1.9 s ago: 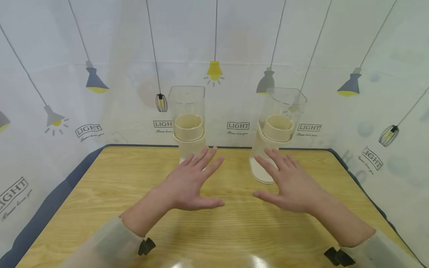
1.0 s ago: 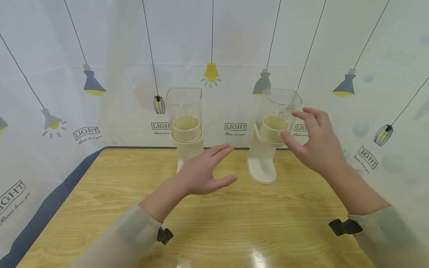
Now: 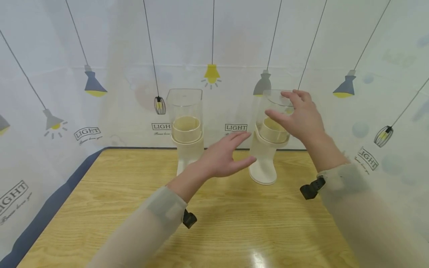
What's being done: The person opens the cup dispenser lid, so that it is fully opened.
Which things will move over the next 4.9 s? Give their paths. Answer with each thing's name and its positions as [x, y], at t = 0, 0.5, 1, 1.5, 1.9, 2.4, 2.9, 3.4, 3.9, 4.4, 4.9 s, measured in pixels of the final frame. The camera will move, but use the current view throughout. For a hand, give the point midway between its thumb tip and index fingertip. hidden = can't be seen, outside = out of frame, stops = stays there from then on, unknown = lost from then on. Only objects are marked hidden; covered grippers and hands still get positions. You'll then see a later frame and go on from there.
left hand: [251, 145] [252, 142] [255, 135] [259, 131] [264, 130] [264, 130] [266, 130] [268, 133] stops
right hand: [272, 103] [273, 105] [275, 107] [277, 109] stops

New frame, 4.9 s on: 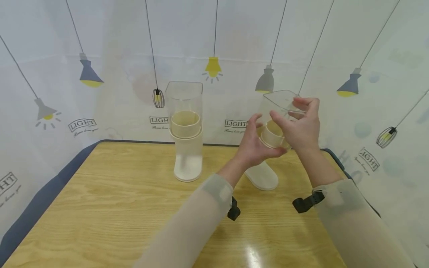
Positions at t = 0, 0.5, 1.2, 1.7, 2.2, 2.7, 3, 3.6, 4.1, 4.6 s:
clear plastic dispenser lid: [280, 118] [281, 117] [280, 117] [279, 115] [281, 114] [283, 109] [287, 105] [308, 97] [329, 100] [342, 119]
right hand: [281, 107] [283, 104] [281, 103] [281, 102] [285, 100] [289, 94] [295, 91] [316, 83] [339, 85] [348, 104]

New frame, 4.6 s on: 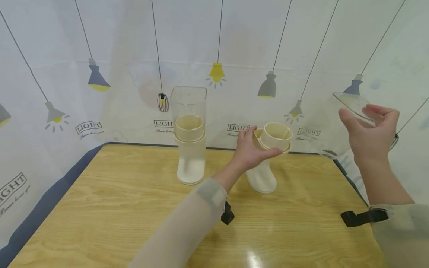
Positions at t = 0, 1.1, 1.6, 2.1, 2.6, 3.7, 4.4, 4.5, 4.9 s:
clear plastic dispenser lid: [343, 125] [326, 167] [325, 165] [324, 164] stops
left hand: [266, 137] [264, 135] [265, 135] [265, 134] [265, 134] [256, 141] [226, 153] [222, 153] [201, 154]
right hand: [348, 110] [328, 150] [325, 150] [323, 149] [323, 149] [333, 144] [323, 144] [320, 145] [301, 150]

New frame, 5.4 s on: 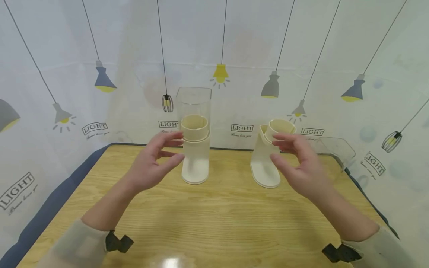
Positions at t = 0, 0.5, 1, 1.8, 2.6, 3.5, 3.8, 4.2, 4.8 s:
left hand: [185, 144] [175, 135] [176, 124] [188, 120] [192, 127] [193, 134] [195, 136] stops
right hand: [271, 146] [240, 134] [218, 115] [191, 109] [193, 113] [197, 115] stops

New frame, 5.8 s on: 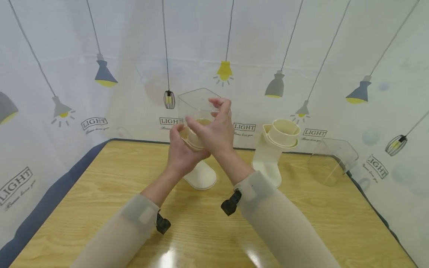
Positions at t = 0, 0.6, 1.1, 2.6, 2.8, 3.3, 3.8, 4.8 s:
clear plastic dispenser lid: [199, 116] [198, 116] [199, 115] [208, 98] [217, 95] [251, 92] [300, 96] [365, 154]
left hand: [199, 137] [198, 136] [198, 136] [197, 134] [197, 134] [197, 133] [197, 133] [192, 130]
right hand: [201, 110] [200, 108] [201, 106] [213, 92] [222, 90] [254, 89] [303, 93] [369, 140]

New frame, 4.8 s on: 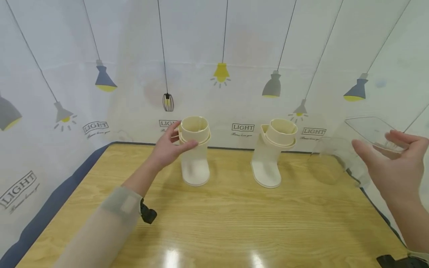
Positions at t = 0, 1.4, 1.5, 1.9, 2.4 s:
clear plastic dispenser lid: [362, 151] [352, 190] stops
right hand: [365, 137] [361, 174] stops

